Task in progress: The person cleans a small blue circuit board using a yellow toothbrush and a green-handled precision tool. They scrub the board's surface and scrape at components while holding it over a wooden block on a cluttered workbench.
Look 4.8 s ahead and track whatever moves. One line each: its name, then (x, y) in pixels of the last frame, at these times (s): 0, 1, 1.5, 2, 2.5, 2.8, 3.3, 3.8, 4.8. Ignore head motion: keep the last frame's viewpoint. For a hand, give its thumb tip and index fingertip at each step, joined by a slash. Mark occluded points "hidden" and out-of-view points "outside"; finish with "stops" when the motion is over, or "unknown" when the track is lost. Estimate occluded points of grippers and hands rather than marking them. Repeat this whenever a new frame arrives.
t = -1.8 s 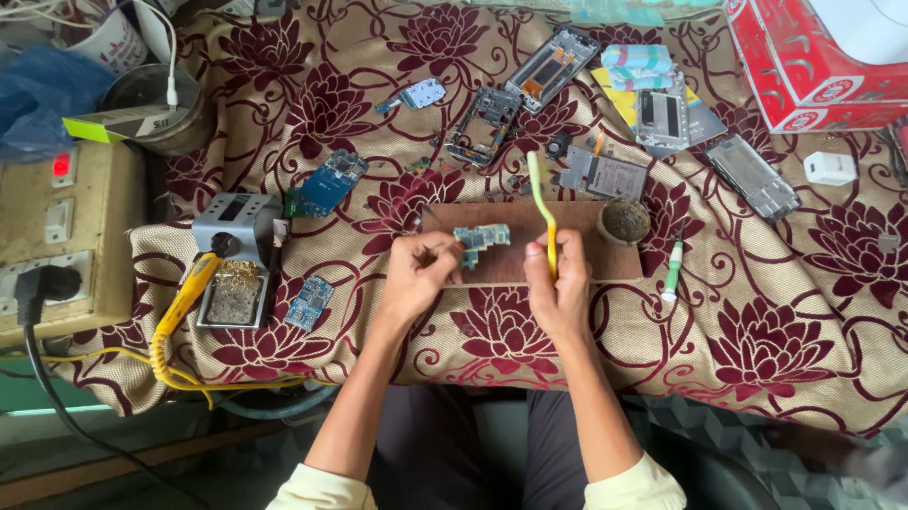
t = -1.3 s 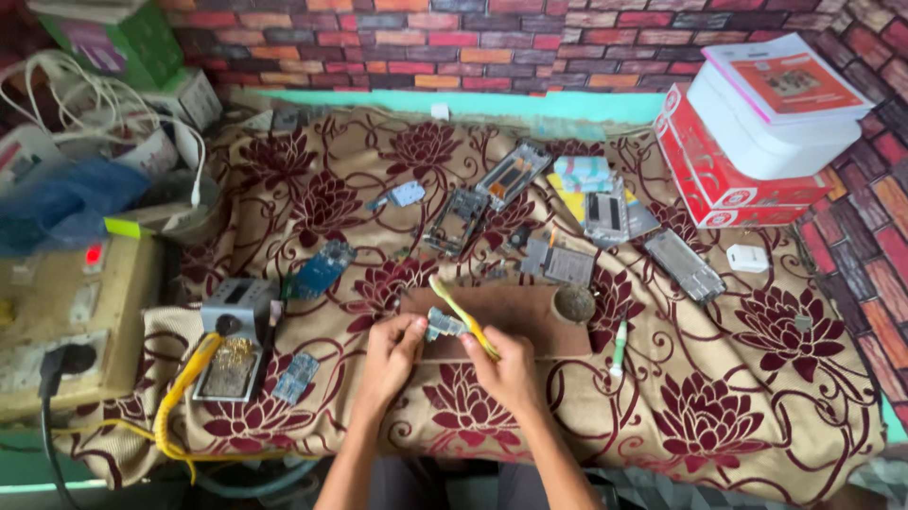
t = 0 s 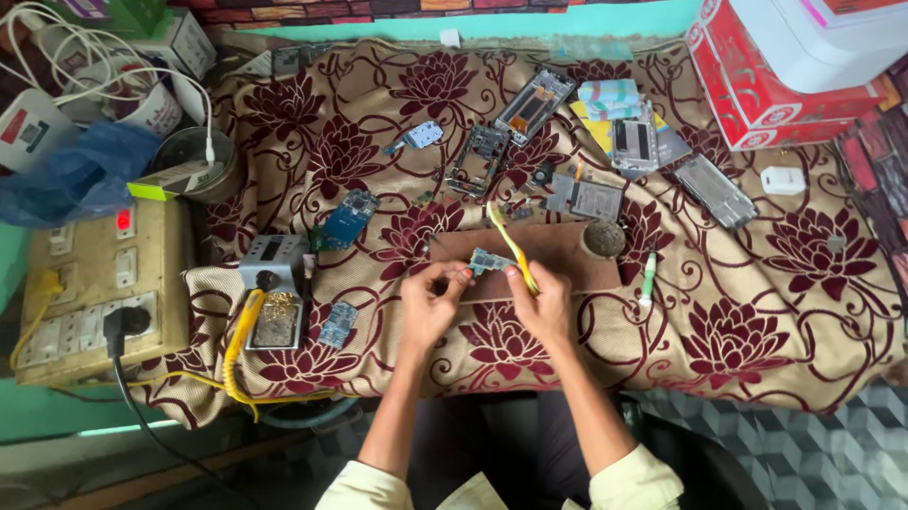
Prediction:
small blue circuit board: (490, 262) (474, 264) (456, 261) (431, 282) (453, 271) (454, 266) (456, 265) (467, 260) (467, 270)
yellow toothbrush: (518, 254) (506, 269) (511, 258) (540, 286) (646, 319) (530, 288) (528, 290) (515, 298) (526, 299)
left hand: (466, 271)/(468, 265) (449, 274)/(454, 273) (437, 265)/(445, 267) (414, 269)/(433, 281) (433, 267)/(436, 269) (432, 269)/(441, 264) (433, 272)/(424, 250) (446, 276)/(425, 242) (449, 276)/(455, 266)
right hand: (512, 269)/(520, 291) (503, 281)/(510, 299) (517, 278)/(518, 271) (540, 302)/(530, 310) (610, 318)/(607, 325) (511, 301)/(528, 320) (511, 306)/(527, 321) (495, 320)/(503, 335) (509, 301)/(514, 283)

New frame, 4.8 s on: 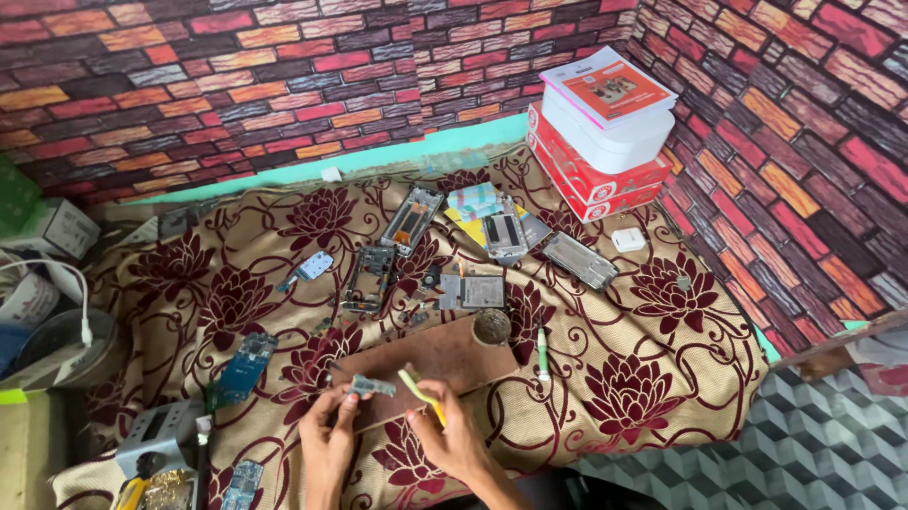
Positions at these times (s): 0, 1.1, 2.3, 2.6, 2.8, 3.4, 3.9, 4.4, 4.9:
small blue circuit board: (372, 387) (382, 406) (383, 410) (384, 416) (384, 409) (375, 405) (370, 374) (365, 398) (365, 396)
yellow toothbrush: (433, 402) (409, 395) (408, 406) (407, 413) (412, 411) (421, 403) (429, 380) (408, 417) (404, 411)
left hand: (354, 399)/(359, 386) (379, 406)/(361, 414) (381, 422)/(376, 417) (381, 426)/(376, 420) (381, 421)/(374, 411) (370, 409)/(363, 398) (356, 392)/(341, 389) (367, 414)/(353, 394) (372, 406)/(356, 390)
right hand: (416, 411)/(419, 389) (402, 405)/(413, 407) (403, 412)/(410, 422) (403, 417)/(412, 426) (408, 414)/(411, 424) (414, 408)/(410, 407) (431, 401)/(423, 393) (427, 448)/(420, 426) (420, 449)/(419, 430)

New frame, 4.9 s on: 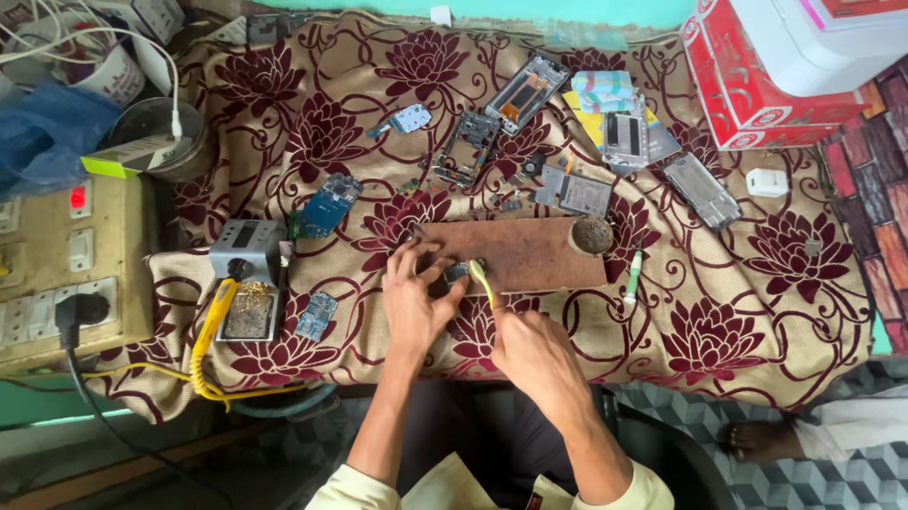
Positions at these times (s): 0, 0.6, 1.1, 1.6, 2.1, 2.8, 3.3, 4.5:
small blue circuit board: (458, 272) (459, 274) (460, 292) (450, 285) (464, 300) (475, 284) (467, 280) (459, 283)
yellow toothbrush: (491, 296) (475, 294) (522, 297) (536, 293) (486, 283) (504, 274) (500, 274) (496, 271)
left hand: (463, 283)/(450, 263) (461, 288)/(449, 262) (455, 300)/(455, 288) (445, 287)/(441, 287) (459, 297)/(457, 283) (457, 290)/(457, 274) (460, 292)/(449, 281) (463, 298)/(448, 284)
right hand: (499, 335)/(501, 319) (484, 319)/(481, 291) (519, 325)/(509, 321) (529, 309)/(517, 309) (483, 290)/(486, 297) (500, 283)/(494, 282) (493, 284)/(486, 267) (481, 283)/(486, 274)

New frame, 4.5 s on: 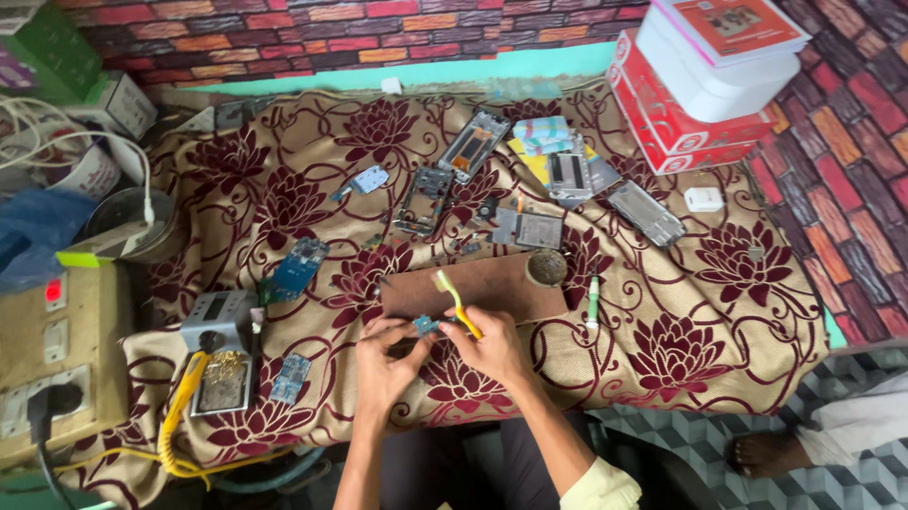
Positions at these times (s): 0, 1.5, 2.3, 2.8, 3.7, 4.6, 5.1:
small blue circuit board: (426, 326) (440, 306) (444, 309) (442, 307) (445, 316) (457, 311) (463, 309)
yellow toothbrush: (460, 310) (506, 319) (477, 329) (459, 331) (472, 331) (509, 311) (518, 322)
left hand: (430, 340)/(416, 328) (437, 323)/(427, 300) (433, 322)/(431, 305) (434, 321)/(433, 308) (434, 319)/(430, 307) (447, 319)/(441, 304) (451, 311)/(451, 306)
right hand: (446, 324)/(451, 314) (499, 327)/(509, 298) (483, 350)/(483, 301) (465, 357)/(466, 350) (475, 356)/(475, 362) (500, 318)/(499, 328) (488, 333)/(506, 340)

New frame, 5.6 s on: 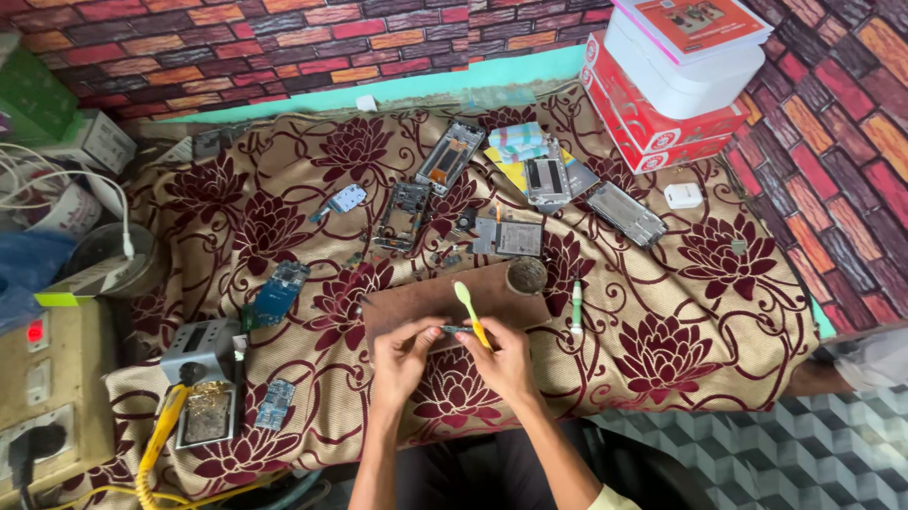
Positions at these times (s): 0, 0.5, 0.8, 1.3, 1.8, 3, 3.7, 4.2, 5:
yellow toothbrush: (477, 324) (477, 323) (474, 323) (488, 311) (495, 309) (487, 312) stops
left hand: (436, 330)/(440, 318) (431, 323)/(425, 323) (426, 327)/(423, 326) (425, 320)/(428, 312) stops
right hand: (463, 335)/(468, 326) (462, 330)/(470, 328) (460, 331)/(467, 329) (468, 329)/(472, 312) (472, 325)/(477, 309) (466, 330)/(470, 317) stops

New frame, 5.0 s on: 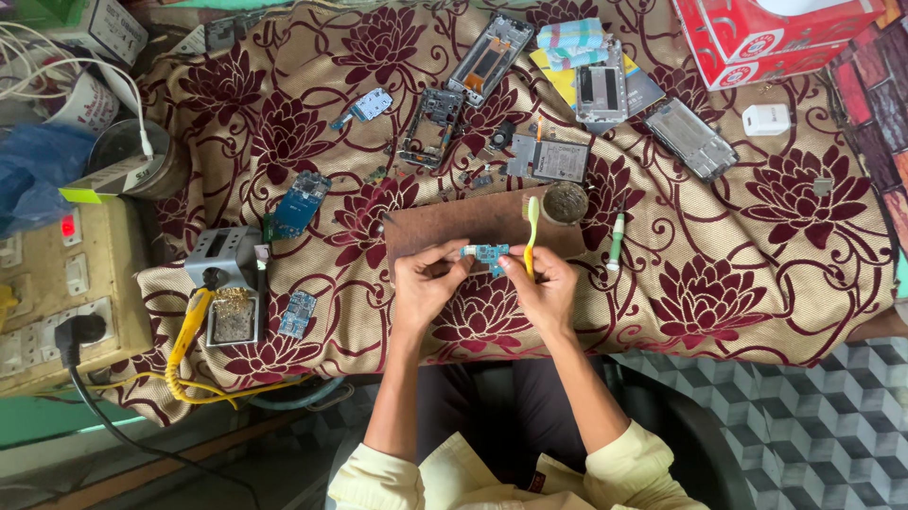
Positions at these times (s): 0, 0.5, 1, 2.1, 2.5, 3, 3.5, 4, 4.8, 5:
left hand: (469, 260)/(466, 240) (466, 262)/(464, 241) (473, 266)/(469, 248) (466, 263)/(464, 247) (464, 272)/(464, 245) (467, 261)/(463, 241) (471, 259)/(464, 241) (455, 264)/(461, 242) (458, 278)/(463, 244) (453, 284)/(463, 242)

